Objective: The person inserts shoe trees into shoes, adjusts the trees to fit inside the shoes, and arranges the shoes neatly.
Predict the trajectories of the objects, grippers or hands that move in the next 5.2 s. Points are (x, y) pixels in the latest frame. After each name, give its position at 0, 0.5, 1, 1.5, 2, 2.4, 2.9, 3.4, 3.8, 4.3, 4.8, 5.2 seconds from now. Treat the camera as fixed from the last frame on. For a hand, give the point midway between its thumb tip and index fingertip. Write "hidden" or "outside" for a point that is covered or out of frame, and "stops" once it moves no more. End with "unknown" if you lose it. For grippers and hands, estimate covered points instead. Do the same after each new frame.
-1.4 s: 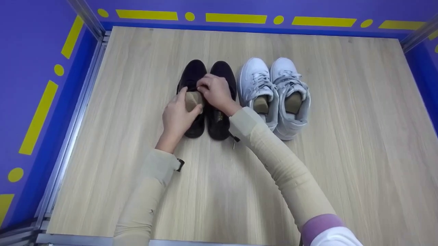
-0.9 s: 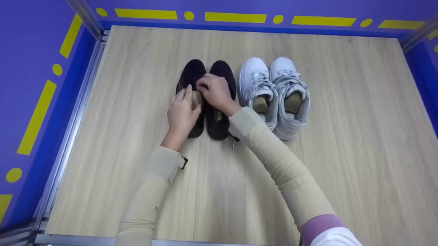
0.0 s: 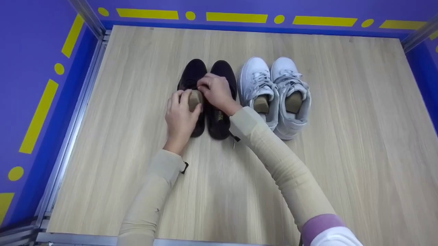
left hand: (198, 100) (197, 101) (195, 103) (195, 102) (195, 99) (196, 98) (195, 97) (195, 97) (194, 98) (189, 95) (173, 89) (163, 82)
right hand: (201, 89) (201, 89) (201, 89) (201, 90) (201, 92) (201, 92) (201, 93) (201, 93) (202, 93) (202, 93) (215, 88) (250, 75)

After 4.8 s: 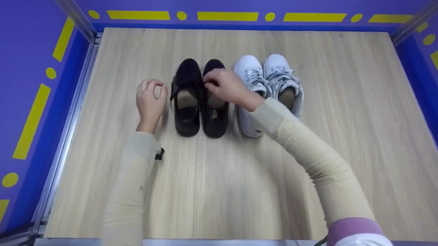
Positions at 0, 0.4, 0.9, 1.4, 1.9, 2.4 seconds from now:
left hand: (167, 89) (156, 82) (159, 84) (178, 87) (182, 88) unknown
right hand: (208, 86) (242, 72) (280, 60) (295, 68) (289, 78) (289, 80)

